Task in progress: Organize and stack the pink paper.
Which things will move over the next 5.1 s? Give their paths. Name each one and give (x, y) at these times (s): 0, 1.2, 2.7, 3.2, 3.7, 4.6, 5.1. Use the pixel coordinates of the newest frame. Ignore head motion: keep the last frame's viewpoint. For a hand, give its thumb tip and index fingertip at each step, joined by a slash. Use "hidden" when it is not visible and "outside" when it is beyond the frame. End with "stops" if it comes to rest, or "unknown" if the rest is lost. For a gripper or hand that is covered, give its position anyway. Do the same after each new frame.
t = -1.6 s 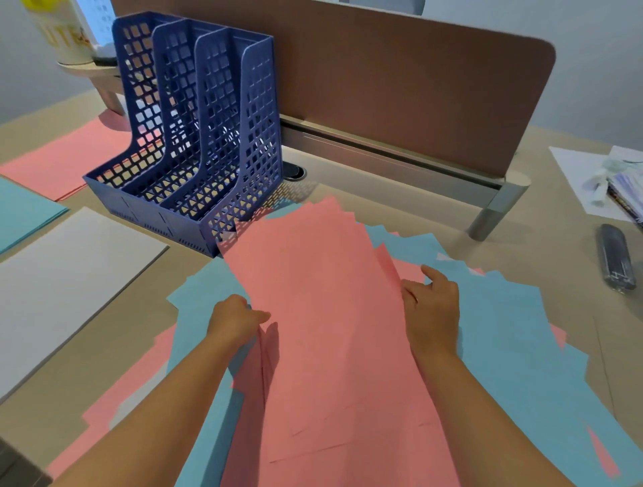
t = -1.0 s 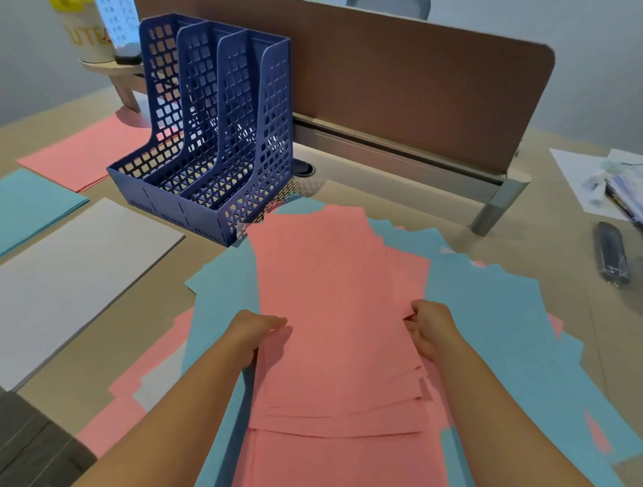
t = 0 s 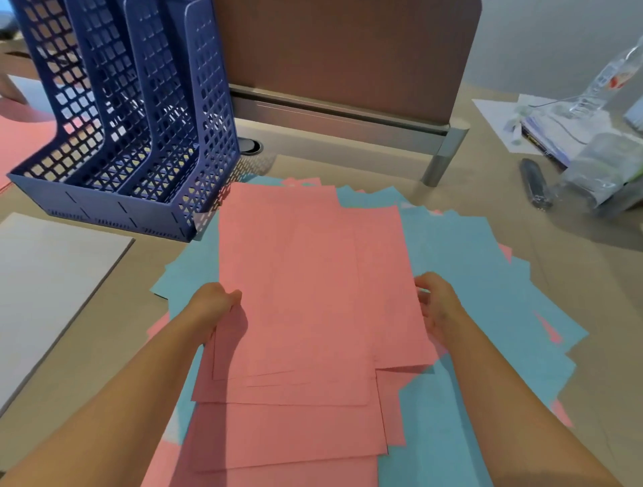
stack of pink paper sheets: (306, 301) (321, 273) (353, 93) (337, 139) (339, 156) (361, 156) (349, 168)
left hand: (234, 291)/(227, 304) (259, 275)/(268, 254) (284, 111)/(288, 76) (259, 106)/(256, 96) (264, 126)/(272, 100) (315, 147)/(303, 117) (292, 170)/(282, 143)
right hand: (404, 278)/(407, 291) (374, 269)/(369, 258) (418, 126)/(421, 97) (401, 151)/(402, 142) (411, 163)/(406, 139) (406, 151)/(413, 122) (397, 156)/(393, 147)

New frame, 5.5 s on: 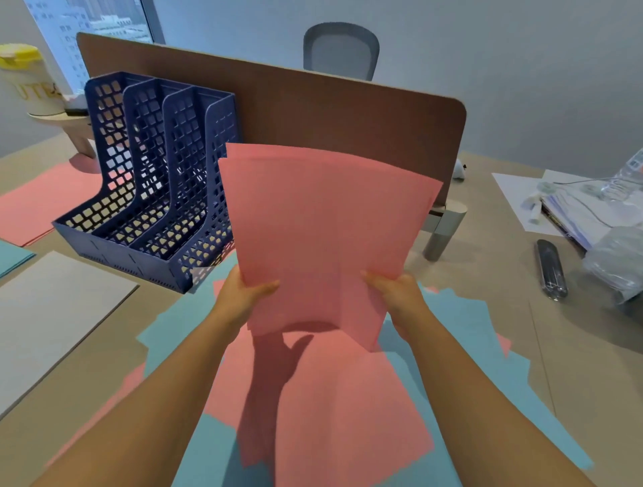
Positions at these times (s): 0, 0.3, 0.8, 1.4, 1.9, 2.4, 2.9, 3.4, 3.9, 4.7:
stack of pink paper sheets: (321, 246) (315, 281) (282, 362) (295, 354) (283, 355) (262, 345) (247, 336) (270, 350) (290, 329) (311, 221)
left hand: (278, 283)/(272, 257) (258, 293)/(259, 281) (220, 356)/(216, 361) (243, 337)/(239, 342) (240, 335)/(228, 339) (202, 324)/(206, 313) (188, 318)/(192, 315) (218, 335)/(206, 339) (227, 321)/(237, 305) (264, 234)/(254, 207)
right hand: (359, 272)/(361, 262) (361, 278)/(363, 265) (371, 352)/(382, 340) (364, 349)/(354, 335) (365, 335)/(372, 339) (346, 323)/(349, 333) (323, 325)/(324, 326) (328, 334)/(333, 328) (341, 331)/(345, 326) (353, 249)/(367, 220)

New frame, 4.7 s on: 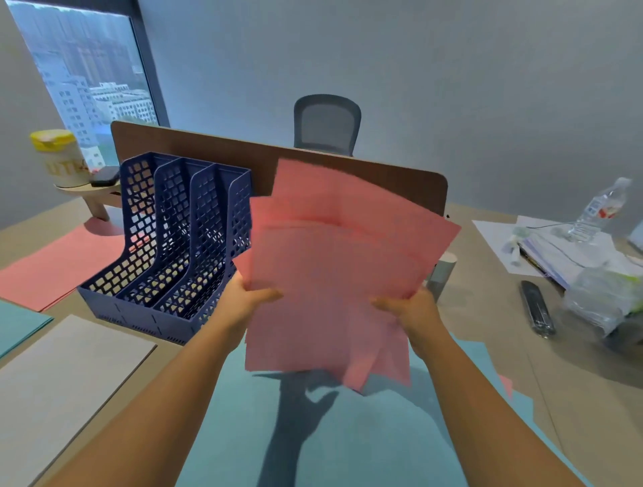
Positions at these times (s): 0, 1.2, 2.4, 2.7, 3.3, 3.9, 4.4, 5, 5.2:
stack of pink paper sheets: (330, 281) (309, 293) (306, 298) (310, 285) (314, 284) (138, 287) outside (49, 278) (73, 270)
left hand: (289, 295)/(280, 271) (274, 261)/(261, 232) (266, 270)/(256, 250) (266, 259)/(256, 240) (270, 306)/(262, 294) (30, 347)/(50, 338) outside outside outside
right hand: (367, 304)/(376, 277) (345, 283)/(353, 264) (340, 276)/(347, 264) (347, 264)/(354, 254) (345, 306)/(346, 299) (183, 279)/(168, 272) (14, 302)/outside (73, 280)/(64, 273) (89, 280)/(80, 270)

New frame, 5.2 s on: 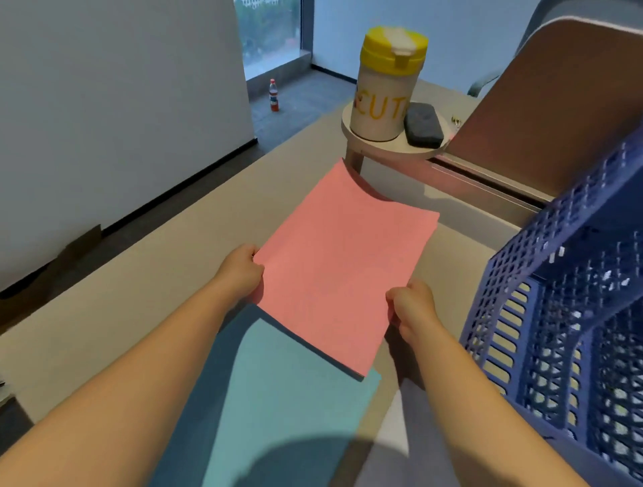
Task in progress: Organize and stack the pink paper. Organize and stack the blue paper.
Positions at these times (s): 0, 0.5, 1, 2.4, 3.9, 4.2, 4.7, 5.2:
stack of pink paper sheets: (342, 263) (344, 262) (359, 230) stops
left hand: (250, 268)/(263, 268) (270, 255)/(269, 235) (402, 297)/(404, 256) outside outside outside outside outside
right hand: (392, 302)/(388, 289) (394, 288)/(408, 271) (570, 375)/(578, 378) outside outside outside outside outside

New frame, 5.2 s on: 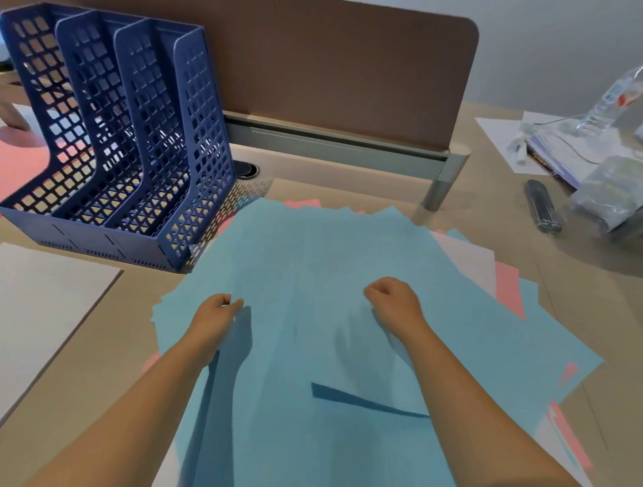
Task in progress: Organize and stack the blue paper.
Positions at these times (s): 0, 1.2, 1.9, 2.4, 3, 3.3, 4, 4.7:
stack of blue paper sheets: (306, 321) (333, 347) (330, 343) (332, 350) (390, 346) (394, 354) (377, 346) (309, 353)
left hand: (240, 296)/(240, 309) (291, 318)/(254, 311) (260, 317)/(248, 323) (254, 332)/(258, 330) (290, 337)/(254, 318) (285, 339)/(260, 313) (261, 328)/(250, 313) (238, 328)/(209, 320)
right hand: (365, 291)/(364, 297) (379, 326)/(401, 313) (429, 304)/(442, 296) (448, 330)/(435, 329) (454, 333)/(457, 325) (454, 342)/(459, 332) (441, 335)/(448, 322) (375, 316)/(382, 331)

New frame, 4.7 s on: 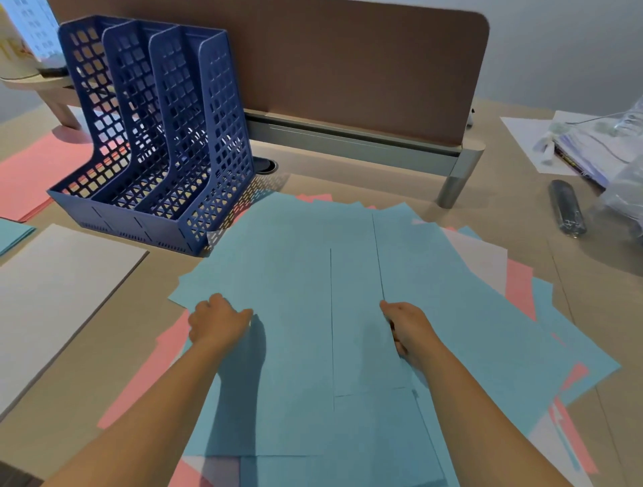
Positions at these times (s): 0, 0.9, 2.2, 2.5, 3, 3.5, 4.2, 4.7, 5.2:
stack of blue paper sheets: (311, 336) (322, 330) (328, 259) (336, 93) (330, 186) (334, 173) (335, 300) (353, 327) (341, 317)
left hand: (246, 309)/(222, 300) (262, 304)/(234, 297) (261, 216)/(270, 187) (248, 135)/(250, 99) (268, 155)/(251, 119) (275, 156)/(271, 135) (300, 264)/(300, 257) (314, 277)/(304, 283) (293, 281)/(282, 285)
right hand: (378, 305)/(383, 320) (366, 296)/(378, 302) (379, 248)/(382, 228) (393, 161)/(398, 125) (386, 169)/(401, 133) (389, 163)/(396, 144) (429, 308)/(453, 309) (424, 334)/(465, 332) (398, 324)/(439, 316)

